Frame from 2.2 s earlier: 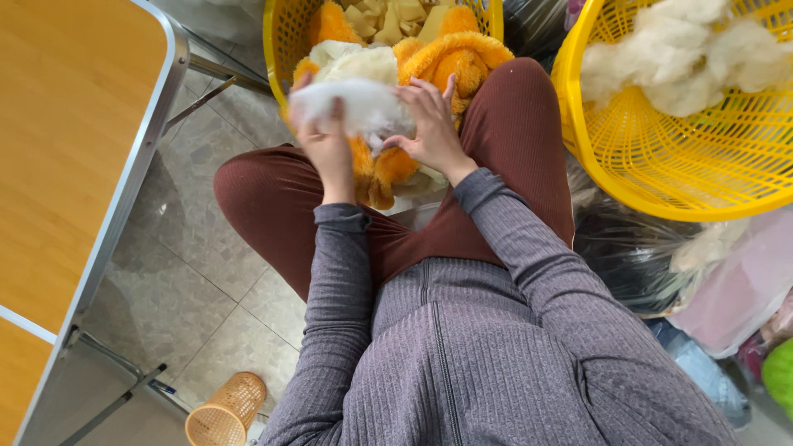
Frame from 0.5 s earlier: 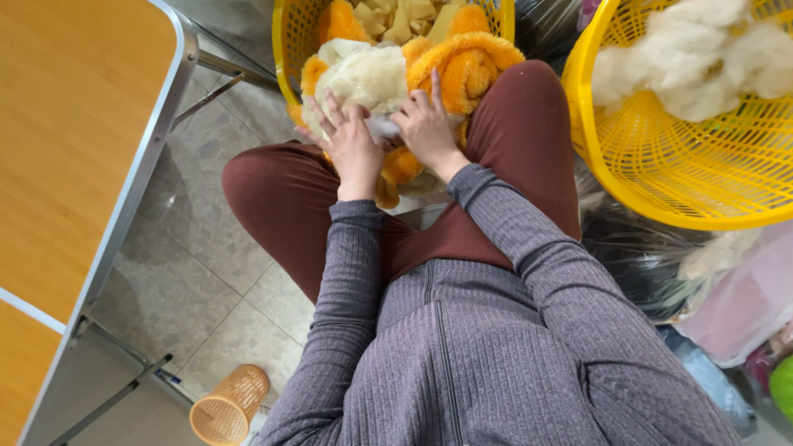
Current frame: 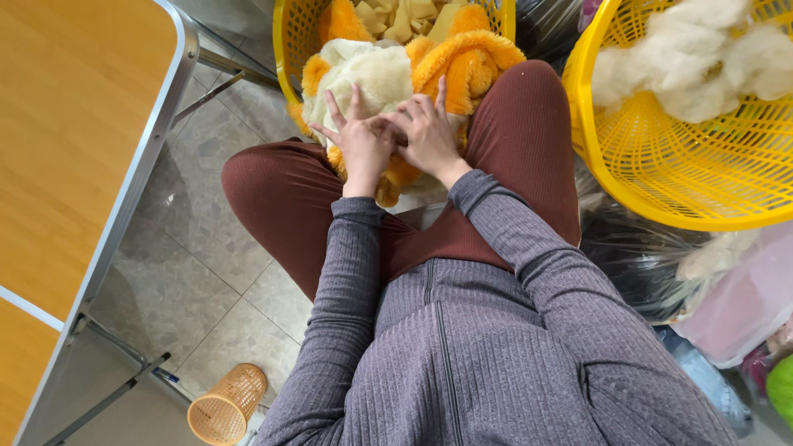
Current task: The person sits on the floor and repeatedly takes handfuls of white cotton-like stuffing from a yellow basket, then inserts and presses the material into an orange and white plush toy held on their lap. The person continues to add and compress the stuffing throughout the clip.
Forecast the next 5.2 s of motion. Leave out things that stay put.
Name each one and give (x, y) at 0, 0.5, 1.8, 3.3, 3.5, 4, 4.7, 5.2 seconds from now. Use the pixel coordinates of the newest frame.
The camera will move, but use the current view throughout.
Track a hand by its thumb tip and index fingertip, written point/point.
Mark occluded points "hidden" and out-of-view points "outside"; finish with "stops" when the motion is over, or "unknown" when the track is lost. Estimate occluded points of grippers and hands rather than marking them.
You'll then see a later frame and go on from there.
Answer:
white stuffing clump: (395, 125) (402, 127) (401, 117) (410, 116) (408, 118) (387, 109) (374, 117) (379, 104)
left hand: (390, 128)/(391, 131) (384, 132)/(376, 129) (379, 125)/(388, 121) (408, 141)/(392, 122) (414, 132)/(401, 112) (392, 111)/(393, 95) (370, 111)/(363, 80) (392, 113)/(368, 76)
right hand: (396, 135)/(391, 120) (418, 117)/(408, 117) (411, 137)/(407, 103) (421, 116)/(417, 104) (422, 120)/(416, 110) (424, 99)/(414, 86) (429, 90)/(428, 86) (392, 137)/(399, 90)

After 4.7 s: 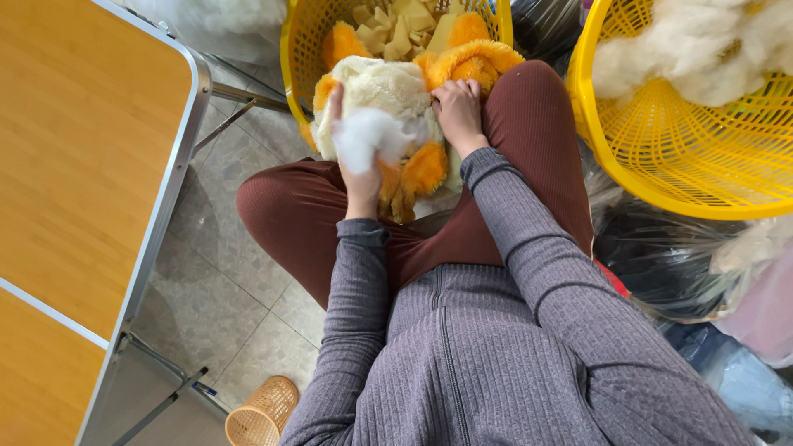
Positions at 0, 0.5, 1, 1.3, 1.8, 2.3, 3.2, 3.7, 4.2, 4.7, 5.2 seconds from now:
white stuffing clump: (370, 138) (379, 123) (618, 4) hidden hidden hidden hidden hidden hidden hidden hidden
small white stuffing clump: hidden hidden hidden hidden hidden hidden (397, 133) (400, 139) (709, 61) (662, 142) (662, 142)
left hand: (370, 130)/(361, 101) (392, 130)/(365, 97) (401, 132)/(368, 105) (398, 125)/(372, 107) (395, 145)/(396, 140) (409, 143)/(410, 144) (387, 125)/(391, 131) (385, 122)/(375, 124) (369, 117)/(361, 113) (393, 140)/(395, 141) (395, 130)/(385, 134)
right hand: (432, 100)/(431, 96) (394, 152)/(398, 106) (610, 43)/(579, 23) (641, 40)/(624, 7) (421, 143)/(424, 120) (437, 140)/(437, 129) (431, 149)/(422, 121) (423, 135)/(414, 129) (638, 45)/(614, 1) (415, 137)/(413, 127) (431, 143)/(417, 139)

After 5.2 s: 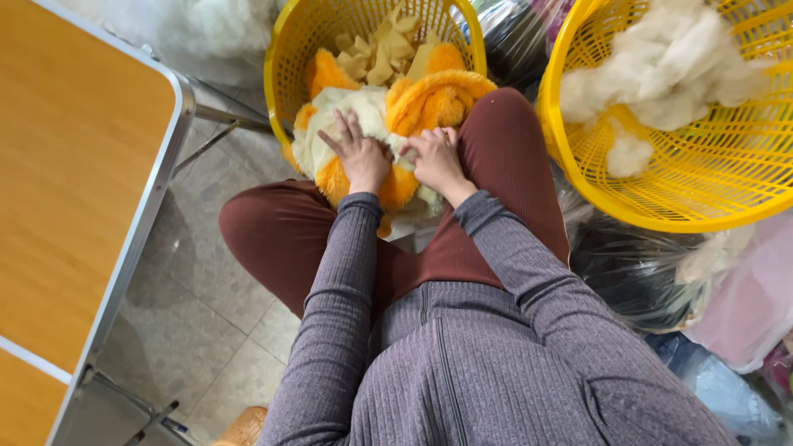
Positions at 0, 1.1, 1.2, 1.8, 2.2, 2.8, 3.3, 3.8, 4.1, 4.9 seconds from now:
left hand: (380, 145)/(369, 149) (377, 155)/(381, 150) (380, 150)/(384, 149) (372, 136)/(368, 130) (379, 147)/(380, 149) (391, 147)/(386, 143) (395, 139)/(387, 120) (385, 136)/(384, 134) (385, 157)/(383, 160) (380, 143)/(380, 151)
right hand: (415, 156)/(402, 153) (417, 144)/(407, 141) (418, 143)/(409, 141) (416, 141)/(406, 141) (421, 140)/(407, 135) (419, 142)/(407, 137) (419, 146)/(405, 140) (420, 143)/(404, 135) (420, 142)/(404, 138) (393, 162)/(394, 144)

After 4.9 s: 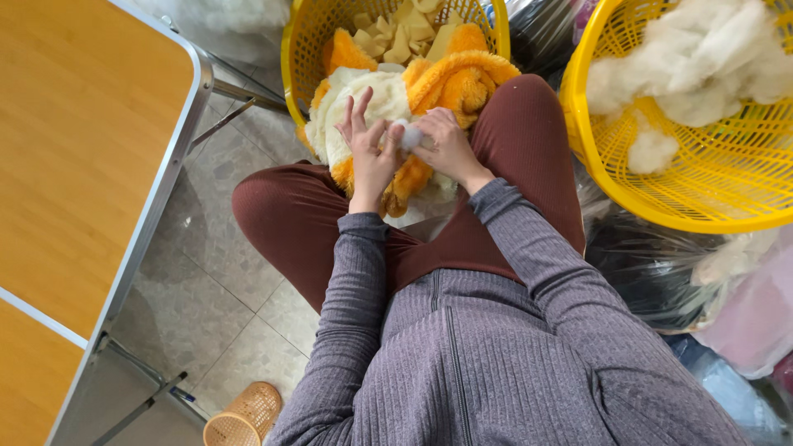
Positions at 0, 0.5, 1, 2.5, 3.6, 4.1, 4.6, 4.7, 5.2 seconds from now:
small white stuffing clump: (410, 135) (455, 59) hidden hidden hidden hidden hidden hidden hidden
left hand: (399, 125)/(397, 133) (367, 110)/(370, 107) (382, 119)/(370, 109) (409, 153)/(407, 153) (391, 145)/(401, 140) (389, 145)/(390, 141) (399, 153)/(391, 135) (400, 154)/(397, 139) (380, 132)/(394, 120)
right hand: (410, 146)/(411, 127) (466, 74)/(460, 68) (529, 50)/(525, 25) (440, 155)/(436, 153) (422, 162)/(431, 147) (416, 144)/(420, 139) (425, 131)/(430, 131) (424, 134)/(427, 133) (410, 135)/(420, 124)

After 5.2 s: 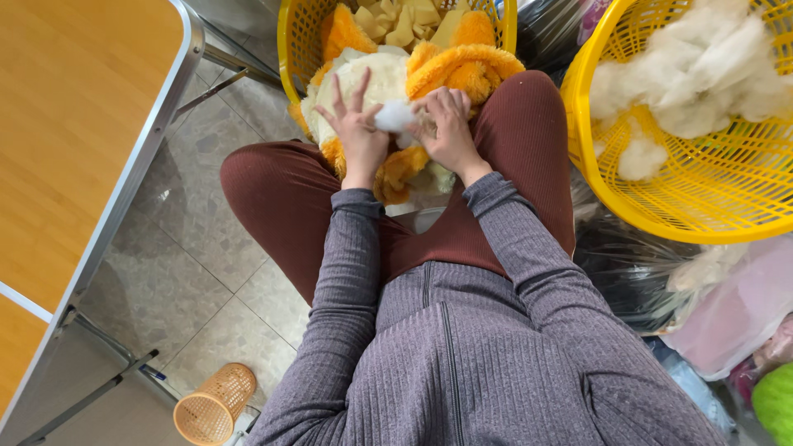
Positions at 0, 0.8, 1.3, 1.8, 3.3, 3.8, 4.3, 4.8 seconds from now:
large white stuffing clump: (395, 116) (389, 132) (396, 119) (407, 120) (395, 121) (381, 102) (381, 98) (388, 72)
left hand: (378, 118)/(393, 107) (361, 135)/(380, 123) (374, 133)/(382, 111) (407, 131)/(400, 112) (379, 136)/(381, 116) (375, 127)/(376, 104) (384, 115)/(374, 88) (384, 109)/(377, 99)
right hand: (410, 124)/(420, 113) (432, 113)/(432, 97) (414, 132)/(414, 116) (408, 130)/(408, 112) (419, 125)/(418, 96) (418, 130)/(413, 124) (421, 116)/(413, 103) (405, 128)/(415, 108)

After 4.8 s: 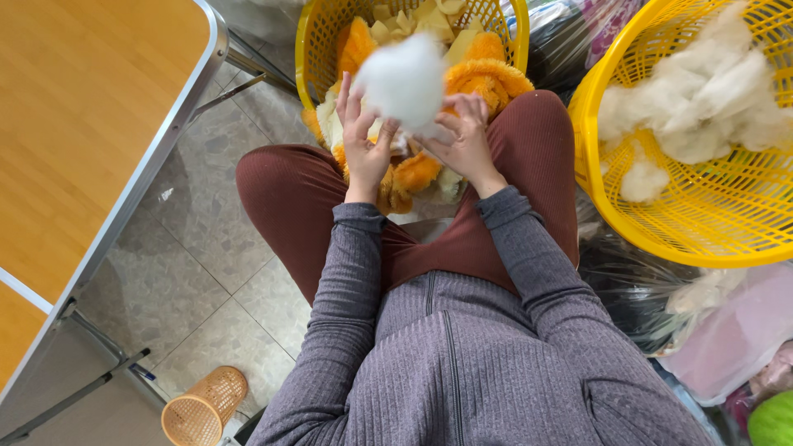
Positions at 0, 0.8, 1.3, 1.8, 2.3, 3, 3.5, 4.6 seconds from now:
orange and white plush toy: (421, 114) (421, 114) (419, 106) (417, 107) (416, 112) (406, 117) (403, 116) (415, 113)
large white stuffing clump: (401, 84) (675, 151) (632, 169) stops
left hand: (397, 119)/(391, 110) (401, 116)/(397, 112) (398, 137)/(402, 136) (406, 145)/(405, 123) (399, 147)/(402, 123) (409, 147)/(399, 146) (406, 144)/(392, 147) (398, 142)/(393, 138)
right hand: (416, 139)/(426, 120) (681, 111)/(701, 102) (414, 146)/(417, 143) (431, 128)/(434, 122) (431, 133)/(430, 139) (438, 148)/(430, 146) (438, 145)/(431, 141) (429, 130)/(428, 127)

